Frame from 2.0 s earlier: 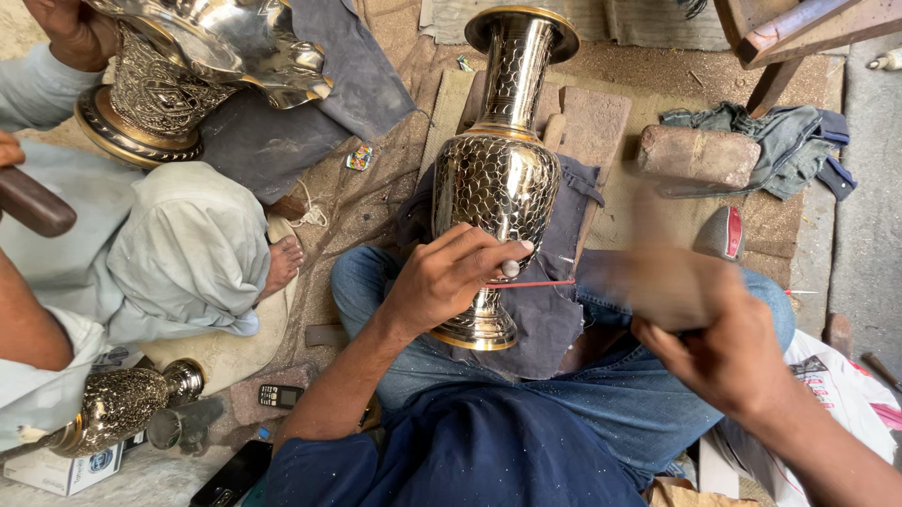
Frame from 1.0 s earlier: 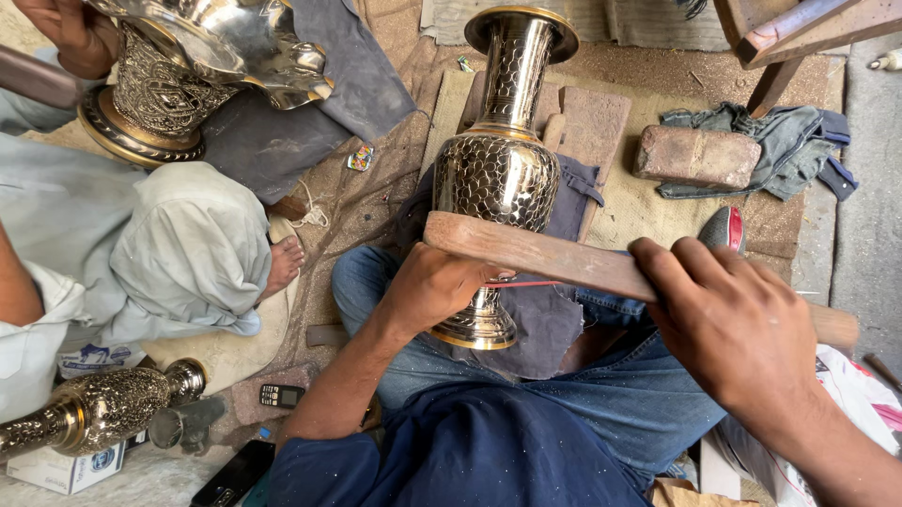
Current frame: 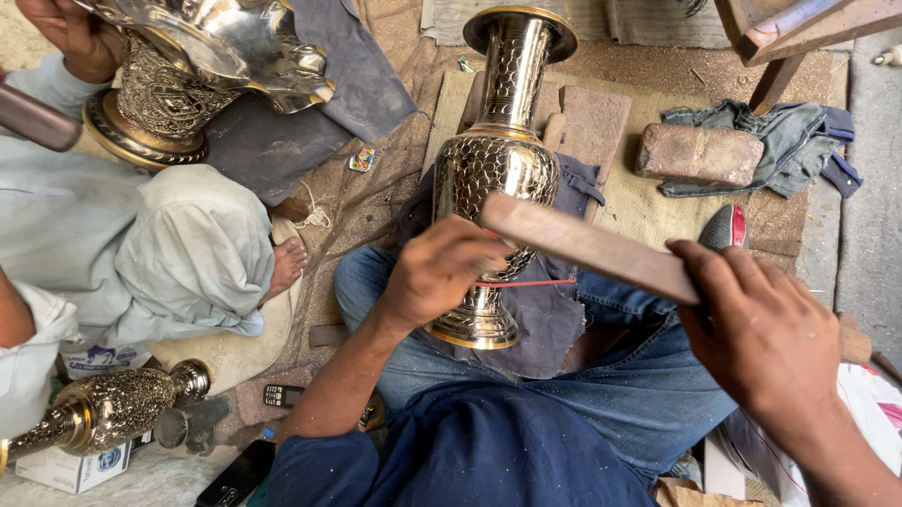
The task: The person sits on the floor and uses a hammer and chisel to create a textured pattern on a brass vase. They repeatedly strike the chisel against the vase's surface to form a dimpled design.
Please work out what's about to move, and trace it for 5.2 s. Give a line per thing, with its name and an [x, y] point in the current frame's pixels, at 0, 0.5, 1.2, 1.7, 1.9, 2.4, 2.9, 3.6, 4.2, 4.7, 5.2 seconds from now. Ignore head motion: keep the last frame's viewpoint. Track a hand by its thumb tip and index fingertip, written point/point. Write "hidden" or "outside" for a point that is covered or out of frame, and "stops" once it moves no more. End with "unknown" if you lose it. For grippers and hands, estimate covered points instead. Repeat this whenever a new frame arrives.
flat wooden mallet stick: [648, 269] [653, 244] [624, 270] [629, 260] [630, 260] [640, 253] [663, 234] [632, 267] [667, 229] [654, 205] [754, 181]
small metal chisel: [500, 256] [523, 252] hidden hidden hidden [522, 249] [528, 248] [532, 250] [535, 253] [461, 222] [503, 240]
left hand: [499, 266]/[504, 249] [506, 260]/[528, 232] [499, 260]/[513, 243] [506, 256]/[526, 240] [508, 257]/[519, 231] [508, 261]/[530, 221] [504, 266]/[527, 233] [504, 266]/[517, 248] [502, 269]/[529, 239] [477, 241]/[481, 205] [501, 252]/[510, 220]
right hand: [682, 300]/[687, 246] [676, 288]/[690, 235] [659, 287]/[652, 243] [659, 282]/[660, 228] [665, 294]/[662, 234] [654, 296]/[669, 223] [667, 292]/[693, 218] [672, 280]/[660, 236] [643, 269]/[692, 223] [662, 266]/[693, 209] [635, 270]/[661, 205]

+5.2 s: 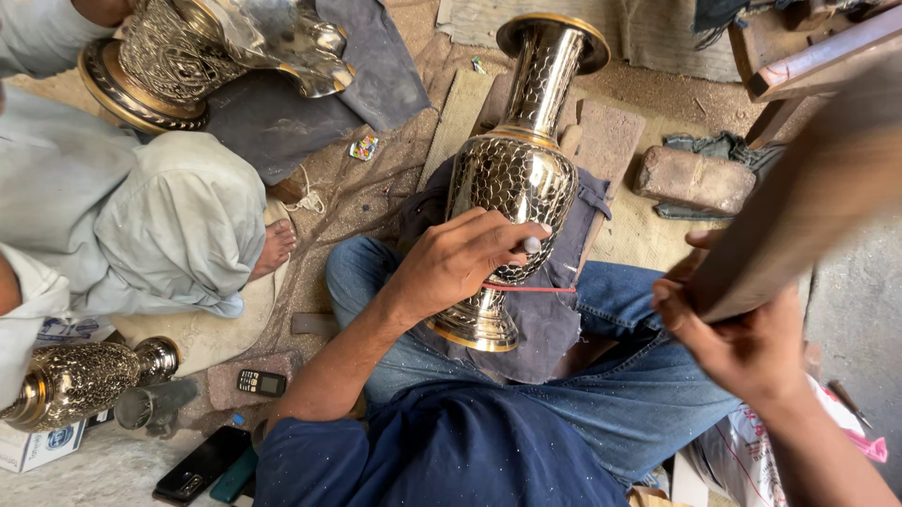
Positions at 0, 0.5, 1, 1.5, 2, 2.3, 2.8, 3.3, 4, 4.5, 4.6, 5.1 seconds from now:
flat wooden mallet stick: [782, 218] [630, 269] [636, 286] [655, 297] [667, 313] [756, 265] [811, 330] [652, 289] [768, 329] [705, 265] [690, 268] [725, 319]
small metal chisel: [528, 246] hidden hidden hidden [548, 266] [501, 226] [547, 240] [542, 241] [531, 231] [582, 255] [584, 255] [586, 262]
left hand: [523, 258]/[540, 228] [512, 264]/[517, 245] [512, 256]/[528, 234] [523, 268]/[534, 243] [515, 269]/[544, 246] [517, 242]/[518, 227] [536, 260]/[552, 223] [535, 256]/[552, 225] [542, 252]/[551, 222] [565, 273]/[582, 241] [567, 277]/[585, 245] [560, 271]/[590, 241]
right hand: [656, 290]/[688, 230] [650, 298]/[676, 249] [665, 322]/[700, 268] [688, 350]/[712, 290] [714, 380]/[735, 334] [709, 336]/[751, 312] [713, 318]/[761, 282] [703, 356]/[718, 301] [689, 344]/[737, 322] [673, 339]/[710, 313] [671, 337]/[707, 311] [672, 343]/[717, 332]

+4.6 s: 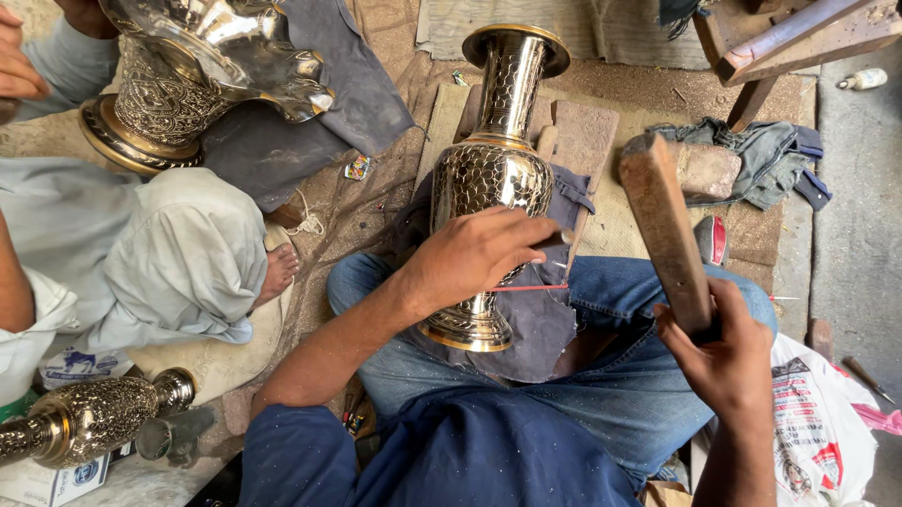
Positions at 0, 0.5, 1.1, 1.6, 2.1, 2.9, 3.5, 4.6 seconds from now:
flat wooden mallet stick: [671, 242] [707, 287] [789, 220] [700, 239] [694, 252] [780, 303] [712, 257] [687, 267]
left hand: [542, 262]/[555, 229] [536, 258]/[559, 224] [538, 260]/[558, 219] [538, 259]/[554, 226] [543, 262]/[559, 224] [546, 254]/[559, 219] [548, 255]/[562, 217] [546, 260]/[571, 221]
right hand: [660, 313]/[693, 283] [658, 318]/[702, 302] [667, 300]/[696, 276] [663, 300]/[700, 288] [659, 303]/[696, 279] [721, 305]/[744, 281] [665, 285]/[697, 271] [661, 307]/[689, 286]

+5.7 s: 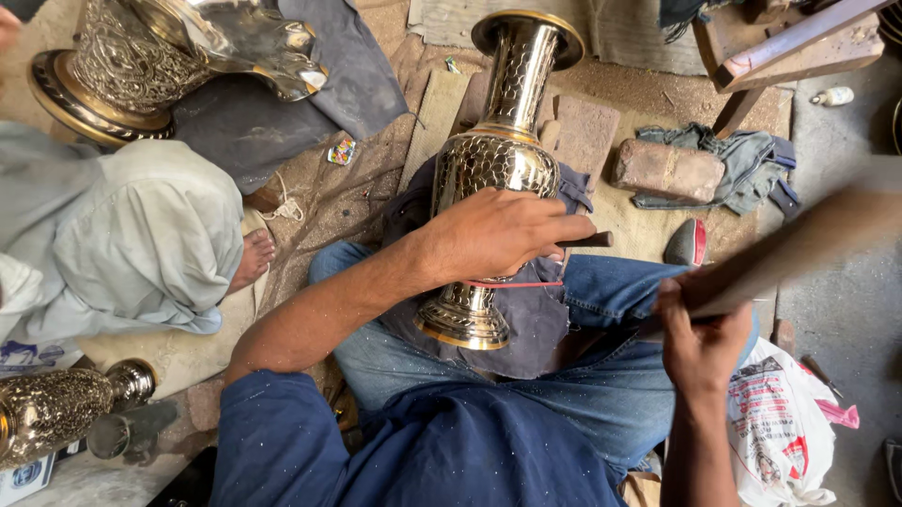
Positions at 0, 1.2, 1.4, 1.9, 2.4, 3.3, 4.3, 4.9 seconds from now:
flat wooden mallet stick: [775, 261] [638, 265] [736, 253] [794, 282] [745, 196] [625, 244] [664, 154] [628, 216]
small metal chisel: [585, 241] [591, 257] [562, 213] [549, 224] [550, 217] [538, 208] [510, 221] [516, 210]
left hand: [549, 249]/[590, 224] [551, 253]/[593, 245] [552, 238]/[566, 200] [539, 246]/[547, 211] [538, 243]/[550, 202] [537, 255]/[544, 226] [518, 237]/[518, 207] [518, 232]/[518, 203]
right hand: [673, 282]/[694, 276] [648, 330]/[677, 311] [658, 313]/[686, 298] [702, 267]/[740, 248] [669, 269]/[699, 236] [659, 313]/[681, 272] [677, 238]/[719, 189] [692, 272]/[721, 241]

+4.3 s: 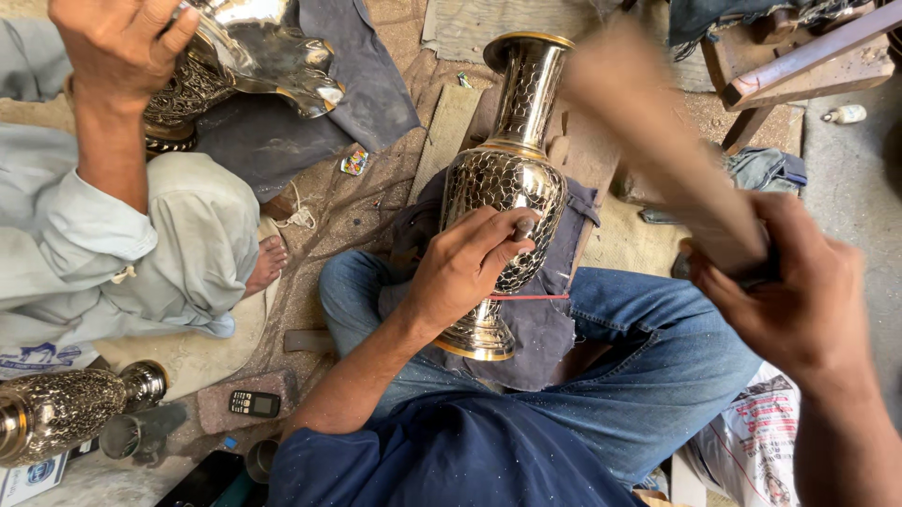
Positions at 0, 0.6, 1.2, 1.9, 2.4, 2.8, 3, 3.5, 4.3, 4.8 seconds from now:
flat wooden mallet stick: [676, 169] [638, 227] [702, 165] [746, 152] [686, 136] [653, 212] [645, 242] [646, 245] [635, 188] [638, 248]
small metal chisel: [521, 230] [528, 220] [536, 214] [524, 218] [521, 224] [522, 226] [523, 227] [524, 228] [526, 230] [523, 238]
right hand: [688, 253]/[731, 205] [701, 286]/[731, 255] [677, 247]/[718, 209] [638, 257]/[661, 207] [669, 242]/[706, 208] [684, 249]/[704, 199] [674, 262]/[687, 230] [680, 270]/[692, 238] [676, 271]/[709, 227] [689, 290]/[710, 261]

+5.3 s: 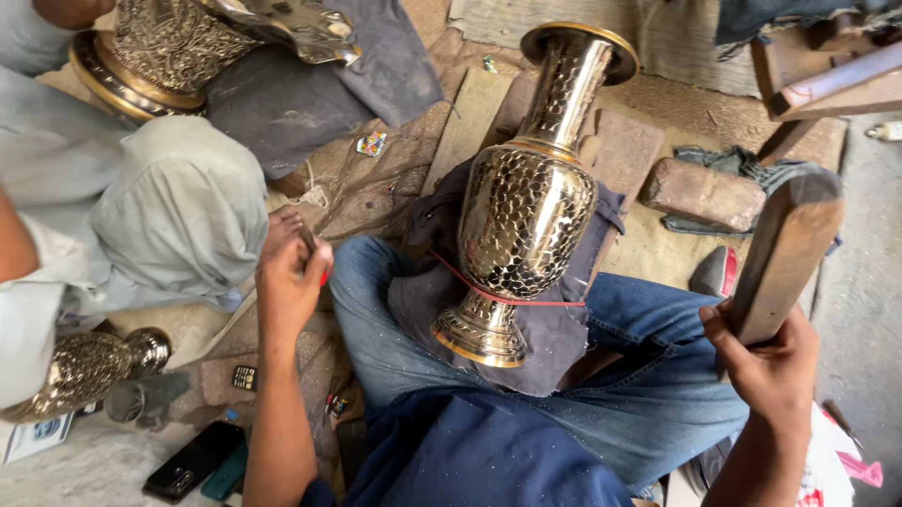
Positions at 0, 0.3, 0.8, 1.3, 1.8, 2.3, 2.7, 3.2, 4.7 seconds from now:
flat wooden mallet stick: [775, 268] [743, 263] [755, 302] [772, 322] [794, 351] [789, 310] [699, 335] [701, 282] [662, 240]
small metal chisel: [310, 248] [333, 369] [319, 383] [332, 382] [340, 387] [310, 354] [380, 202] [488, 195] [499, 213]
left hand: [323, 249]/[322, 254] [350, 363]/[338, 367] [333, 372]/[327, 373] [346, 381]/[334, 378] [343, 379]/[341, 374] [322, 355]/[307, 356] [382, 216]/[386, 190] [499, 220]/[503, 187] [501, 233]/[506, 205]
right hand: [708, 315]/[726, 314] [691, 314]/[710, 315] [705, 312]/[728, 311] [706, 324]/[732, 324] [708, 341]/[735, 345] [700, 319]/[722, 326] [576, 327]/[590, 321] [593, 302]/[604, 289] [738, 308]/[737, 259]

